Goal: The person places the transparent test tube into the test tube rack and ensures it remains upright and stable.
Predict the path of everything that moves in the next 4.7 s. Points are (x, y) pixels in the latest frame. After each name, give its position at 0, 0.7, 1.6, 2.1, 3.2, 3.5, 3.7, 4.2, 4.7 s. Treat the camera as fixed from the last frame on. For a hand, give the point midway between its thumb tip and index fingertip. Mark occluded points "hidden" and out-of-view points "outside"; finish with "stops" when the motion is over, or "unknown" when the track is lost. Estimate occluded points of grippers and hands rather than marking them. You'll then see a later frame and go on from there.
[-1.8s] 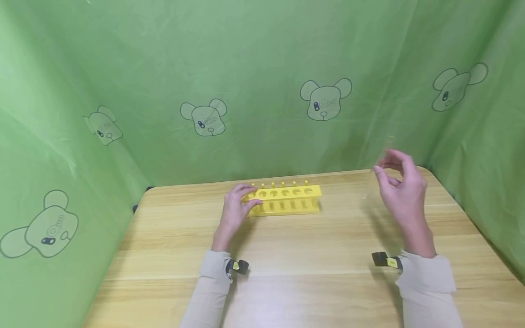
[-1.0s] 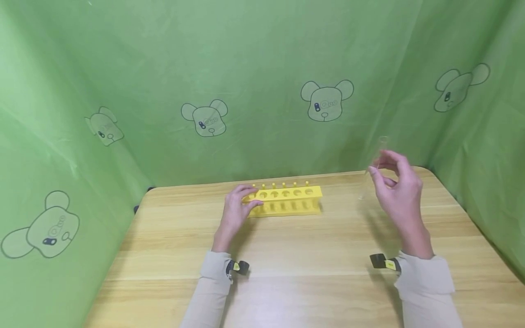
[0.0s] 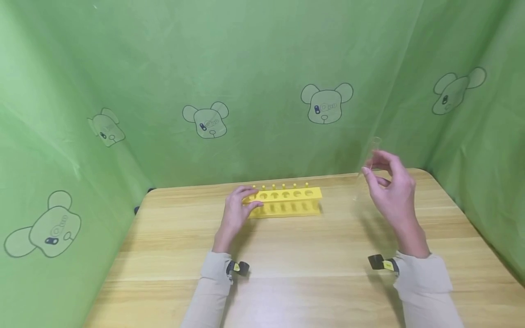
transparent test tube: (365, 170) (358, 167) (347, 162) (341, 159) (328, 163) (327, 163) (326, 164) (320, 164) (313, 163)
right hand: (380, 161) (373, 158) (361, 153) (354, 151) (341, 153) (340, 154) (339, 155) (332, 155) (326, 155)

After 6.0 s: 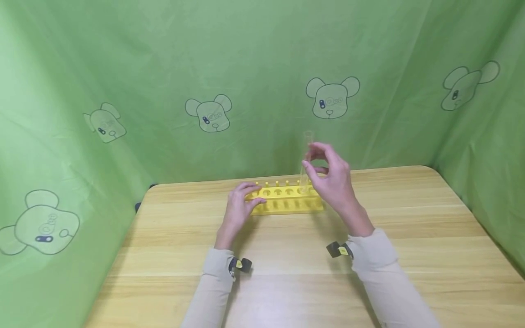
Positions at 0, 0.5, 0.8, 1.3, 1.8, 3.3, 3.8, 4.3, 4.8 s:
transparent test tube: (306, 163) (302, 164) (300, 166) (297, 166) (293, 167) (290, 168) (290, 169) stops
right hand: (319, 155) (314, 156) (313, 157) (309, 158) (305, 159) (303, 160) (302, 161) (302, 163) (302, 165)

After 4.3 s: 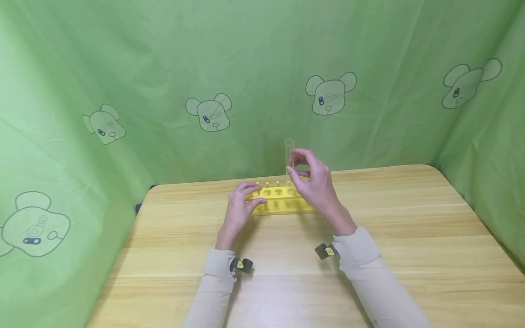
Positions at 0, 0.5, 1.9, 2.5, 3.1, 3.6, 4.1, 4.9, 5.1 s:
transparent test tube: (290, 169) (290, 172) (288, 178) (288, 179) (289, 181) stops
right hand: (302, 161) (303, 164) (301, 171) (301, 171) (301, 172) (301, 172) (301, 174) stops

